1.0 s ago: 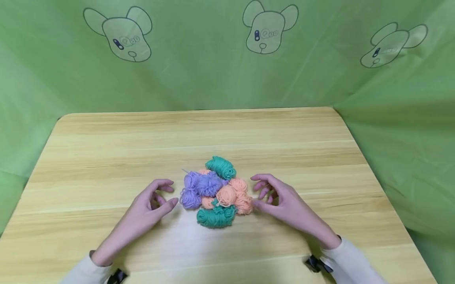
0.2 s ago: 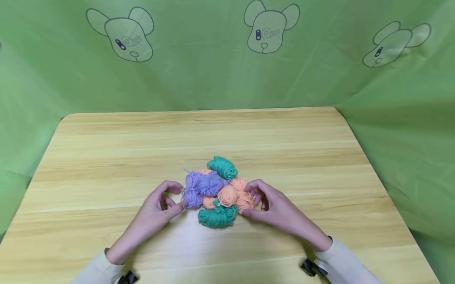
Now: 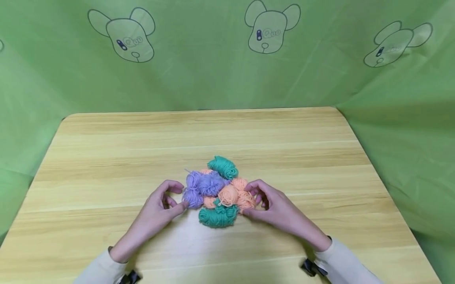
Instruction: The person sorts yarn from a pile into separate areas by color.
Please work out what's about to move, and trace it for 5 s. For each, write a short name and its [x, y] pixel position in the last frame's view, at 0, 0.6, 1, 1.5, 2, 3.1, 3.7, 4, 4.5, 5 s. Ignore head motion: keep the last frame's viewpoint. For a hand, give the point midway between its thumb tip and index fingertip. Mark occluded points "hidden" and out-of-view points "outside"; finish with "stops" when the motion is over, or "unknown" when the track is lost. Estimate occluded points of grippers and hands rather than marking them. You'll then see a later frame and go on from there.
pinched peach yarn skein: [242, 195] [243, 195] [243, 195] [244, 194] [247, 192] [264, 181] [282, 176] [291, 176] [303, 175] [311, 175]
right hand: [255, 201] [256, 201] [257, 201] [258, 200] [264, 196] [282, 181] [301, 178] [311, 177] [323, 177] [329, 177]

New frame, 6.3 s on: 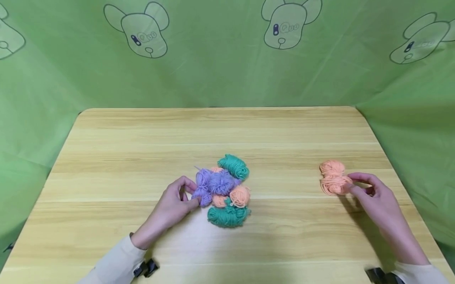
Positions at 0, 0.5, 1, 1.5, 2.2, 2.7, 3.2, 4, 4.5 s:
pinched purple yarn skein: [203, 188] [202, 188] [201, 186] [192, 182] [176, 176] [161, 172] [152, 172] [140, 173] [138, 175]
left hand: [210, 196] [208, 194] [206, 193] [199, 189] [182, 183] [169, 179] [159, 179] [148, 182] [146, 182]
right hand: [352, 180] [352, 173] [335, 172] [315, 172] [290, 180] [277, 184] [266, 188] [255, 194] [251, 194]

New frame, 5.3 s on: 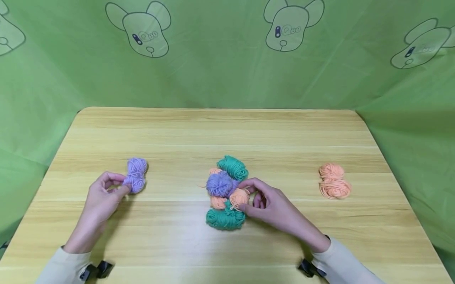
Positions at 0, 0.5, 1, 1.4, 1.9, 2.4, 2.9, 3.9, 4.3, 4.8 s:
round peach yarn ball: [239, 199] [239, 199] [240, 197] [242, 194] [248, 190] [259, 186] [277, 177] [305, 171] [313, 171] [315, 175]
left hand: [142, 183] [142, 181] [142, 177] [144, 172] [163, 172] [179, 175] [191, 177] [210, 182] [215, 184] [221, 184]
right hand: [250, 197] [250, 199] [251, 196] [254, 194] [260, 189] [270, 184] [289, 175] [316, 169] [325, 169] [328, 173]

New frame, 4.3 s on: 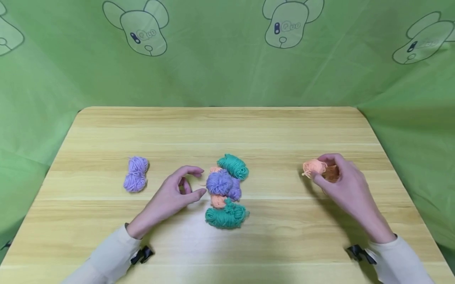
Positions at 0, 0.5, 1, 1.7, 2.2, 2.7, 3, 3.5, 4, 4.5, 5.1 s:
fluffy purple yarn ball: [219, 183] [219, 183] [219, 183] [220, 184] [219, 184] [215, 182] [210, 178] [199, 175] [186, 174] [173, 172] [160, 169]
left hand: [215, 182] [221, 183] [226, 183] [227, 184] [225, 184] [221, 181] [216, 178] [204, 175] [191, 174] [180, 172] [167, 169]
right hand: [326, 167] [329, 171] [330, 173] [330, 174] [331, 174] [330, 169] [328, 168] [316, 165] [300, 164] [289, 167] [264, 170]

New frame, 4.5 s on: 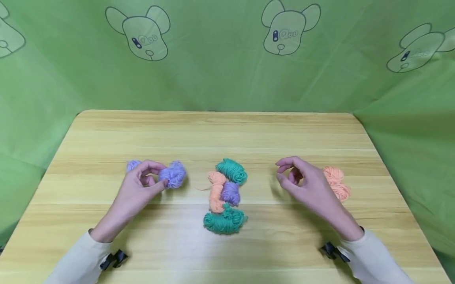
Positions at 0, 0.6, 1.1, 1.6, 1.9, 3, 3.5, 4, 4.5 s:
fluffy purple yarn ball: [172, 175] [159, 172] [155, 172] [147, 172] [148, 176] stops
long peach yarn skein: [215, 192] [215, 192] [215, 192] [215, 192] [215, 192] [215, 191] [215, 190] [216, 187] [221, 180]
left hand: [179, 175] [165, 172] [161, 173] [155, 172] [156, 173] [158, 175] [160, 174] [172, 178] [192, 185]
right hand: [287, 171] [262, 174] [245, 187] [231, 200] [228, 204] [229, 204] [230, 200] [231, 195] [238, 189]

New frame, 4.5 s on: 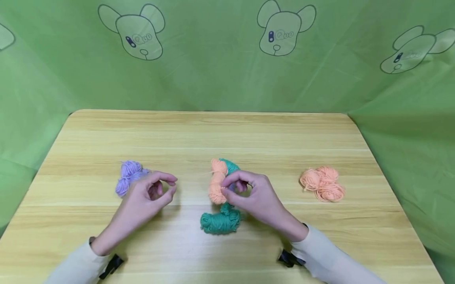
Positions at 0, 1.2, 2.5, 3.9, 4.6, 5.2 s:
long peach yarn skein: [218, 181] [267, 172] [323, 181] [324, 187] stops
left hand: [187, 186] [219, 189] [233, 191] stops
right hand: [234, 189] [281, 183] [335, 194] [332, 202] [329, 202] [330, 196]

